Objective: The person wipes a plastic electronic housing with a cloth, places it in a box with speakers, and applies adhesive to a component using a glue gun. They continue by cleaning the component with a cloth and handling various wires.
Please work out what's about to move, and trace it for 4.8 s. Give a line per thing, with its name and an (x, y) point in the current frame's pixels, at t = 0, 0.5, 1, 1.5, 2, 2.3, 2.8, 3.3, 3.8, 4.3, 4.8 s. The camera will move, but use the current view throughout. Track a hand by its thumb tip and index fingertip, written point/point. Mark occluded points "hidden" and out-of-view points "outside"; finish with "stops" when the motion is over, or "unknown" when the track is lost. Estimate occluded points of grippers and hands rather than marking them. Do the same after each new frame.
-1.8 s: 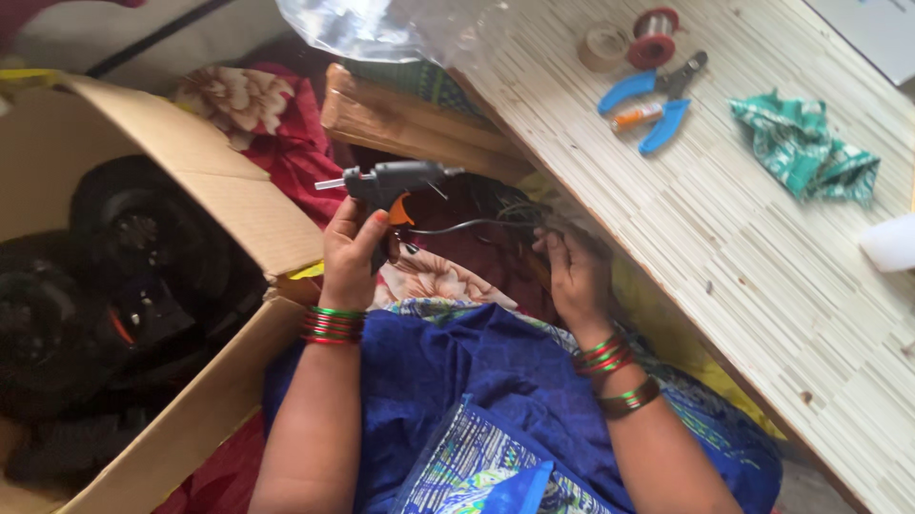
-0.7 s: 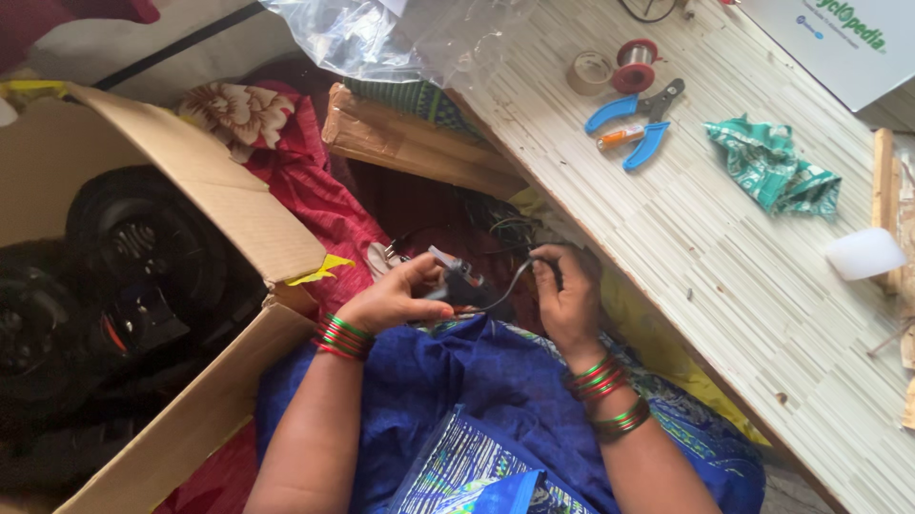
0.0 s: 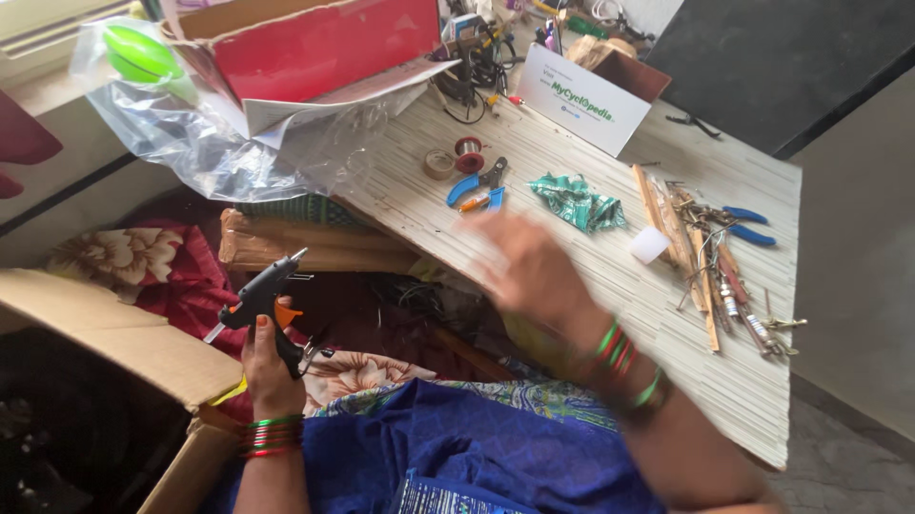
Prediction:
black glue gun with orange trigger and cord: (262, 296) (289, 263) (408, 229) (460, 285) (477, 276) (452, 275) (454, 287) (439, 292) (496, 315) (497, 327) (486, 321)
green patterned cloth: (578, 204) (572, 187) (582, 160) (485, 253) (548, 211) (471, 277) (502, 255) (537, 321) (592, 259) (548, 290) (566, 266)
left hand: (263, 321)/(281, 304) (282, 294)/(316, 284) (404, 248)/(429, 223) (442, 292)/(487, 294) (464, 301)/(505, 280) (416, 297)/(470, 268) (410, 299)/(467, 259) (465, 308)/(461, 275) (499, 334)/(499, 291) (504, 330)/(504, 294) (504, 332)/(493, 295)
right hand: (475, 266)/(462, 225) (575, 205)/(579, 186) (601, 161)/(607, 161) (465, 273)/(463, 234) (547, 200)/(541, 197) (471, 298)/(457, 269) (495, 278)/(477, 240) (542, 330)/(522, 323) (594, 281)/(567, 256) (576, 302)/(545, 281) (590, 279)/(566, 255)

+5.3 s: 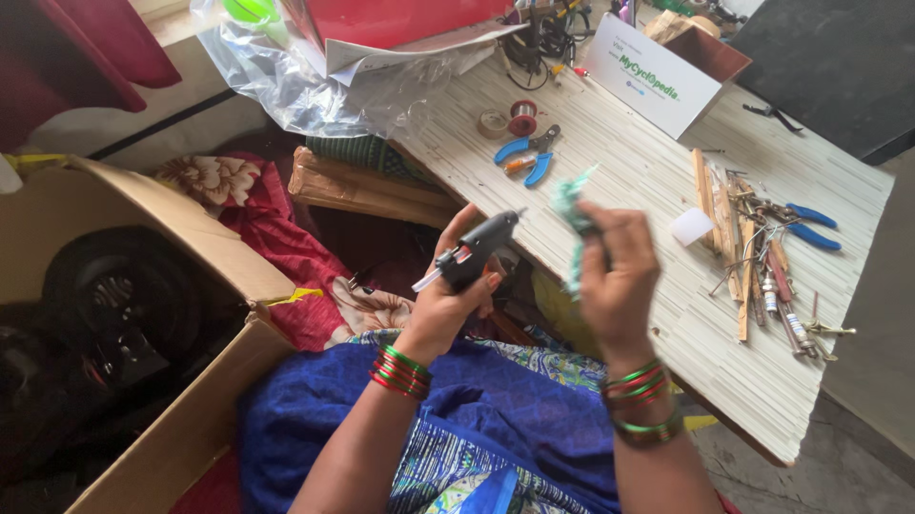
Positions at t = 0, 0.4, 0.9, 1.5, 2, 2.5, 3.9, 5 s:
black glue gun with orange trigger and cord: (475, 250) (476, 255) (483, 252) (469, 246) (475, 241) (456, 252) (461, 220) (428, 284)
green patterned cloth: (573, 211) (484, 274) (515, 264) (499, 259) (521, 280) (502, 312) (468, 270) (406, 270)
left hand: (493, 282)/(469, 213) (493, 304)/(483, 218) (499, 281)/(485, 207) (465, 270)/(461, 191) (452, 255)/(443, 190) (432, 241)/(424, 200) (413, 223)/(450, 199) (372, 240)/(418, 210)
right hand: (598, 239)/(584, 203) (514, 306)/(484, 269) (547, 292)/(512, 262) (532, 276)/(492, 254) (533, 290)/(515, 287) (531, 318)/(508, 311) (469, 294)/(476, 272) (436, 302)/(407, 265)

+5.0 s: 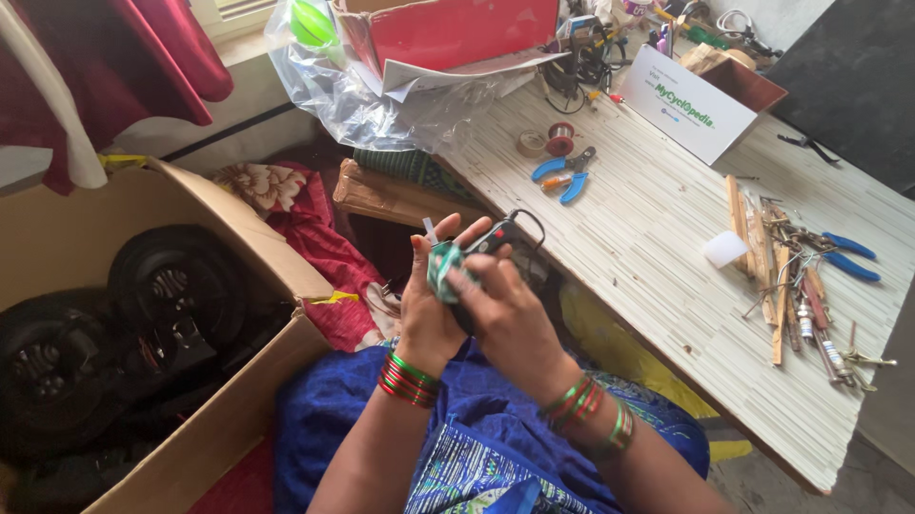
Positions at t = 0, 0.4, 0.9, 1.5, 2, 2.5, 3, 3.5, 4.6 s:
black glue gun with orange trigger and cord: (465, 286) (473, 300) (473, 278) (468, 220) (478, 193) (470, 179) (485, 218) (451, 209) (525, 139)
green patterned cloth: (448, 270) (464, 259) (516, 197) (510, 245) (526, 235) (550, 201) (546, 191) (535, 214) (690, 198)
left hand: (416, 242)/(458, 217) (423, 251)/(473, 217) (459, 244)/(468, 209) (441, 188)/(457, 163) (449, 152)/(465, 136) (429, 147)/(453, 138) (489, 183)/(492, 156) (463, 172)/(478, 149) (536, 114)/(502, 96)
right hand: (473, 302)/(450, 264) (488, 323)/(467, 273) (531, 237)/(515, 196) (546, 258)/(521, 250) (548, 249)/(532, 242) (572, 234)/(551, 212) (577, 219)/(557, 205) (564, 169)/(517, 175) (697, 192)/(687, 179)

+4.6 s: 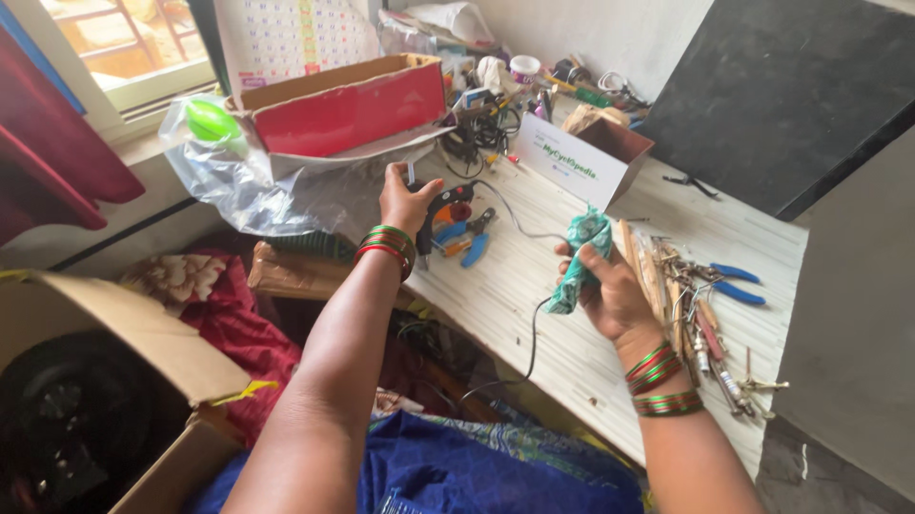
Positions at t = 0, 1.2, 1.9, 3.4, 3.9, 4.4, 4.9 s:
black glue gun with orange trigger and cord: (429, 210) (419, 227) stops
green patterned cloth: (582, 254) (503, 224) (397, 384) (373, 362) (456, 293) (417, 227) (427, 234)
left hand: (441, 183)/(410, 169) (472, 345)/(468, 342) (408, 255)/(431, 247) (398, 408)/(409, 394) (335, 361)/(326, 352) (247, 339)/(353, 301) (328, 247)/(333, 275)
right hand: (585, 249)/(577, 236) (500, 233)/(497, 211) (389, 368)/(378, 368) (375, 373)/(389, 354) (452, 310)/(472, 290) (416, 248)/(429, 222) (428, 253)/(436, 227)

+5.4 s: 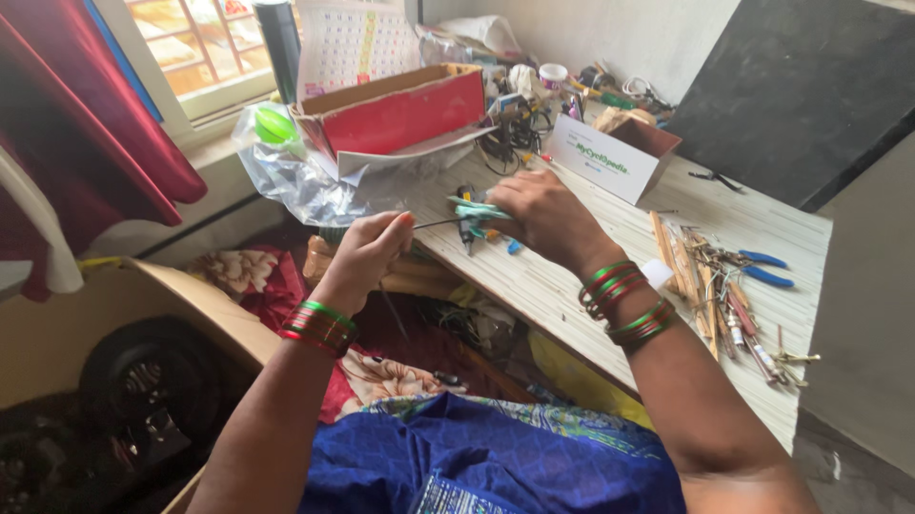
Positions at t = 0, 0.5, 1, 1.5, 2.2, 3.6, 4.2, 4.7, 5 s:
black glue gun with orange trigger and cord: (466, 214) (466, 214) (466, 214) (466, 214) (513, 193) (402, 324) (422, 366) (381, 320) (383, 325)
green patterned cloth: (480, 211) (485, 223) (504, 224) (573, 226) (563, 234) (557, 279) (437, 285) (546, 248) (602, 232)
left hand: (405, 220)/(403, 250) (461, 235)/(461, 257) (483, 239)/(487, 263) (521, 302)/(515, 301) (514, 201)/(508, 189) (431, 261)/(436, 278) (445, 316)/(451, 316) (365, 228)/(381, 232) (406, 245)/(411, 249)
right hand: (486, 226)/(491, 206) (492, 231)/(496, 214) (514, 225)/(513, 211) (571, 227)/(564, 216) (558, 229)/(556, 227) (537, 282)/(529, 287) (435, 293)/(426, 260) (543, 262)/(540, 256) (583, 244)/(608, 196)

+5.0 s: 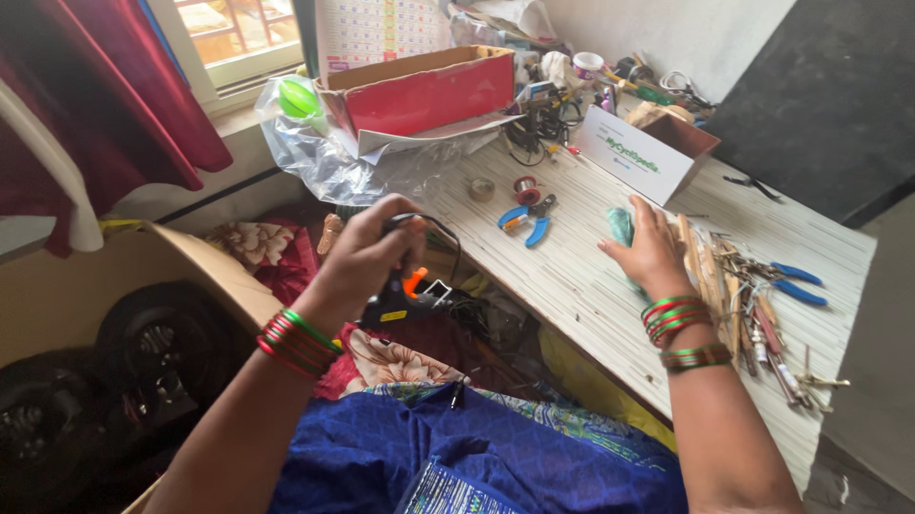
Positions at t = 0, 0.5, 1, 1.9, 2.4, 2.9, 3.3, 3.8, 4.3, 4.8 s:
black glue gun with orange trigger and cord: (390, 301) (422, 326) (428, 330) (416, 316) (422, 305) (413, 312) (414, 352) (374, 263) (421, 327) (380, 251)
green patterned cloth: (620, 228) (619, 265) stops
left hand: (420, 224)/(424, 229) (410, 236)/(422, 239) (372, 301)/(376, 248) (404, 343)/(402, 324) (418, 332)/(399, 327) (382, 329)/(407, 336) (401, 373)/(396, 347) (353, 295)/(380, 309) (405, 350)/(389, 347) (362, 288)/(387, 301)
right hand: (600, 239)/(631, 192) (467, 313)/(452, 270) (465, 304)/(449, 290) (497, 300)/(489, 313) (467, 291)/(455, 305) (440, 352)/(436, 359) (445, 319)/(460, 320) (403, 370)/(408, 365) (464, 311)/(461, 299) (401, 371)/(399, 359)

